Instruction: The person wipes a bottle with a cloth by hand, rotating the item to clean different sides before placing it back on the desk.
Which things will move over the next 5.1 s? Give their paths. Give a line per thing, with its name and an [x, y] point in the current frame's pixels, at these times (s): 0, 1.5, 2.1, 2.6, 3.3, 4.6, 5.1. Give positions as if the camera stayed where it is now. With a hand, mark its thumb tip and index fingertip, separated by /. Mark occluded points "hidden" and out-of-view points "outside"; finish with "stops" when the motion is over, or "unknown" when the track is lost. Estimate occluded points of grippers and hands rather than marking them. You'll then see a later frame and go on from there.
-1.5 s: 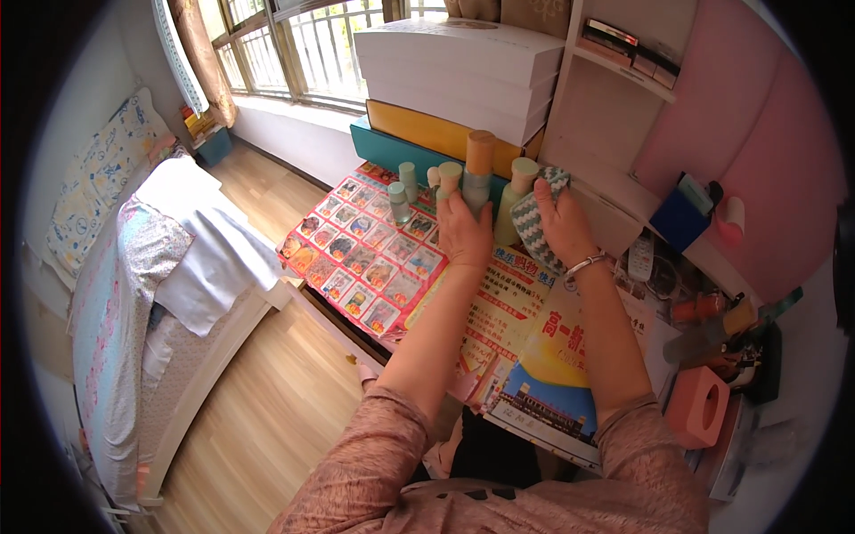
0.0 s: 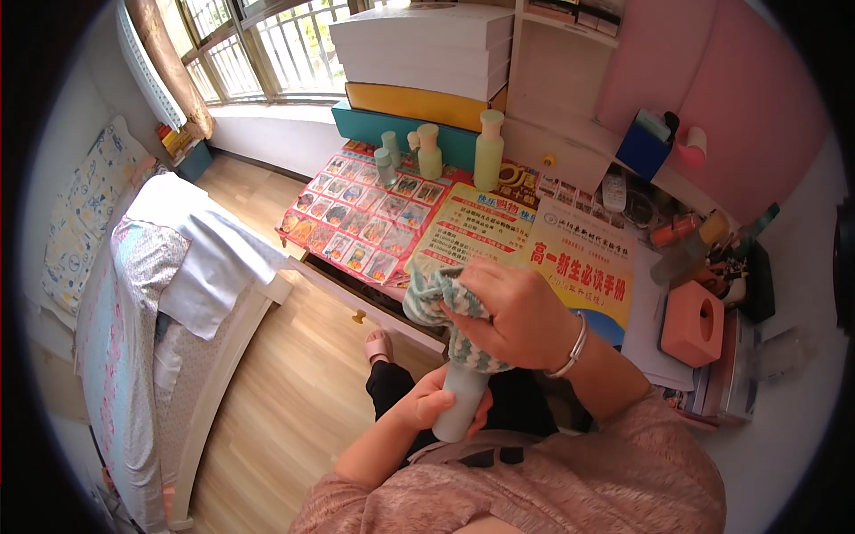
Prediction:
frosted bottle with wooden cap: [466, 380] [479, 365] [476, 372] [415, 392] [446, 415] [447, 414] [459, 441]
green and white striped cloth: [452, 310] [439, 372] [418, 383] [441, 410] [421, 393] [459, 391] [437, 407]
left hand: [452, 395]/[483, 375] [463, 422]/[457, 378] [439, 403]/[421, 377] [376, 426]/[378, 378] [477, 411]/[438, 385] [461, 411]/[451, 405] [452, 412]/[470, 393]
right hand: [458, 308]/[461, 290] [476, 370]/[478, 333] [431, 426]/[449, 362] [432, 442]/[411, 385] [440, 369]/[438, 388] [449, 381]/[463, 373] [502, 397]/[456, 378]

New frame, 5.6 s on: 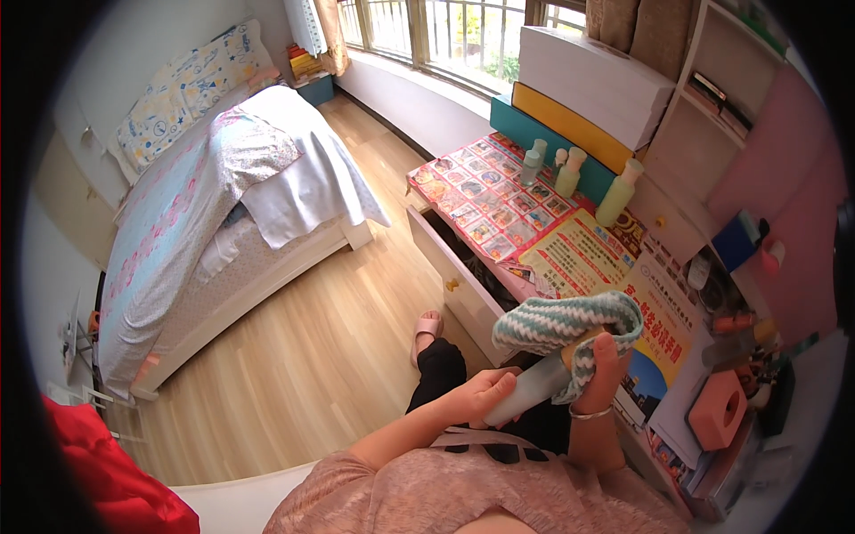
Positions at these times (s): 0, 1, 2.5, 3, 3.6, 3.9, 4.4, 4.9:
frosted bottle with wooden cap: [541, 380] [551, 333] [520, 373] [502, 411] [510, 408] [541, 383] [553, 360] [551, 343]
green and white striped cloth: [568, 323] [500, 346] [512, 336] [528, 345] [499, 360] [548, 338] [517, 347] [512, 350]
left hand: [514, 376]/[528, 392] [503, 361]/[494, 351] [520, 378]/[523, 349] [525, 387]/[527, 375] [509, 390]/[530, 368] [518, 397]/[537, 389] [520, 393]/[527, 363] [523, 395]/[505, 370]
right hand: [600, 337]/[603, 310] [514, 362]/[542, 327] [548, 335]/[547, 315] [522, 344]/[537, 340] [559, 359]/[542, 330] [596, 323]/[590, 311] [571, 337]/[560, 316] [540, 339]/[547, 324]

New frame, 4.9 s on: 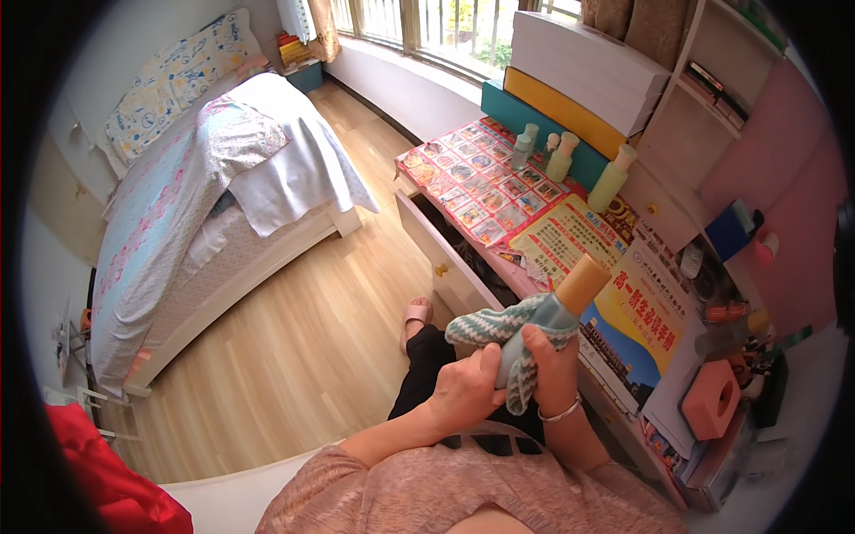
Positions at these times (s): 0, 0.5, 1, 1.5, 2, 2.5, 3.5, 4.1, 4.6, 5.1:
frosted bottle with wooden cap: [545, 330] [539, 342] [521, 349] [478, 398] [508, 392] [499, 354] [509, 405] [512, 394] [515, 355] [538, 338]
green and white striped cloth: [505, 336] [491, 349] [509, 365] [508, 425] [502, 350] [515, 303] [533, 383] [510, 359] [475, 344] [485, 335]
left hand: [516, 383]/[498, 357] [523, 406]/[523, 363] [496, 366]/[494, 336] [524, 397]/[506, 358] [530, 398]/[517, 362] [508, 366]/[493, 335] [513, 431]/[519, 391] [510, 387]/[519, 379] [477, 350]/[513, 364] [497, 360]/[489, 362]
right hand: [534, 325]/[540, 309] [527, 346]/[528, 322] [497, 382]/[507, 332] [503, 346]/[483, 353] [498, 348]/[490, 356] [539, 348]/[533, 330] [516, 369]/[536, 371] [546, 345]/[548, 322] [501, 361]/[509, 335] [512, 344]/[527, 317]

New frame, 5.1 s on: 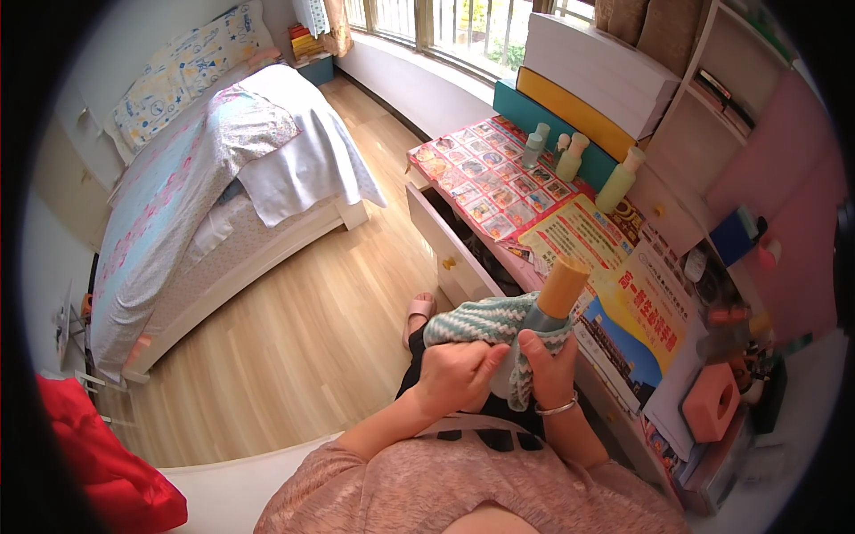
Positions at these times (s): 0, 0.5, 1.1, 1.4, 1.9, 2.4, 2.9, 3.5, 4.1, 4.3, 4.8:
frosted bottle with wooden cap: [541, 331] [482, 353] [499, 366] [472, 326] [507, 372] [499, 393] [502, 401] [518, 366] [547, 348] [539, 335] [542, 349]
green and white striped cloth: [489, 327] [505, 376] [500, 411] [518, 342] [505, 316] [517, 351] [509, 349] [523, 324] [509, 336] [504, 326] [519, 327]
left hand: [500, 352]/[492, 354] [500, 358]/[493, 327] [522, 376]/[506, 334] [494, 340]/[466, 299] [511, 359]/[518, 332] [513, 371]/[511, 374] [514, 364]/[527, 369] [518, 371]/[522, 347] [519, 367]/[531, 367] [518, 373]/[507, 336] [508, 357]/[524, 358]
right hand: [515, 336]/[530, 311] [474, 387]/[471, 337] [492, 346]/[483, 351] [542, 334]/[519, 324] [568, 304]/[551, 294] [517, 335]/[528, 331] [558, 331]/[549, 321] [576, 303]/[572, 295] [580, 319]/[561, 300] [550, 321]/[551, 304] [577, 314]/[569, 295]

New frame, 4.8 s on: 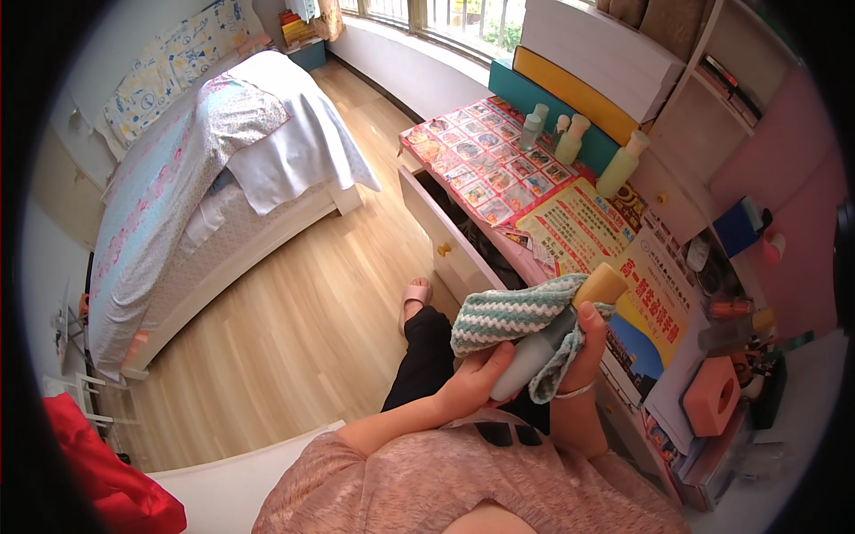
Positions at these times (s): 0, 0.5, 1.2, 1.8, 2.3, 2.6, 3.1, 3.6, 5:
frosted bottle with wooden cap: [545, 342] [544, 333] [464, 347] [459, 357] [491, 339] [499, 361] [486, 396] [530, 365] [514, 338]
green and white striped cloth: [521, 318] [496, 310] [477, 398] [494, 361] [480, 292] [483, 316] [504, 350] [531, 335] [490, 329]
left hand: [509, 350]/[526, 350] [460, 314]/[502, 306] [487, 373]/[493, 329] [505, 355]/[480, 320] [482, 336]/[486, 313] [506, 344]/[521, 334] [502, 355]/[512, 374] [518, 374]/[528, 349] [483, 335]/[467, 301]
right hand: [583, 306]/[574, 286] [526, 339]/[539, 307] [467, 390]/[467, 333] [493, 332]/[478, 334] [499, 354]/[509, 308] [561, 297]/[547, 278] [516, 337]/[516, 325] [598, 295]/[591, 292] [488, 361]/[507, 307]

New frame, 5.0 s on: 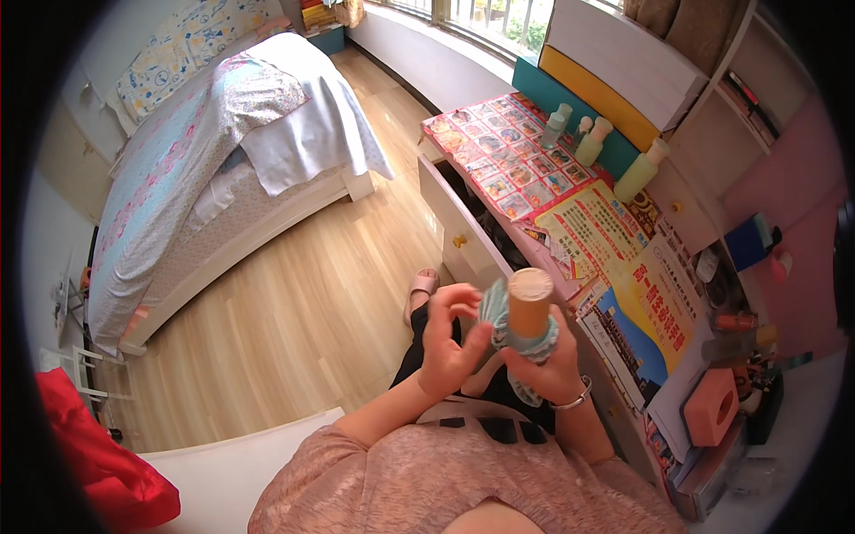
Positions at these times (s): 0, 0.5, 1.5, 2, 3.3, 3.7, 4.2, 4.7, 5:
frosted bottle with wooden cap: [529, 334] [481, 345] [497, 329] [515, 367] [544, 360] [532, 339] [533, 336] [560, 341] [556, 358]
green and white striped cloth: [505, 323] [508, 374] [521, 339] [515, 316] [561, 313] [506, 322] [524, 320] [537, 316] [509, 341]
left hand: [498, 329]/[484, 294] [509, 358]/[504, 321] [502, 330]/[494, 303] [518, 342]/[532, 363] [525, 373]/[532, 375] [529, 371]/[513, 339] [518, 372]/[509, 338] [537, 377]/[536, 345] [522, 361]/[534, 383]
right hand: [502, 356]/[523, 302] [485, 383]/[478, 341] [544, 330]/[536, 289] [570, 289]/[560, 284] [610, 305]/[603, 292] [566, 319]/[554, 303] [552, 320]/[549, 304] [596, 314]/[596, 291] [579, 346]/[565, 307]

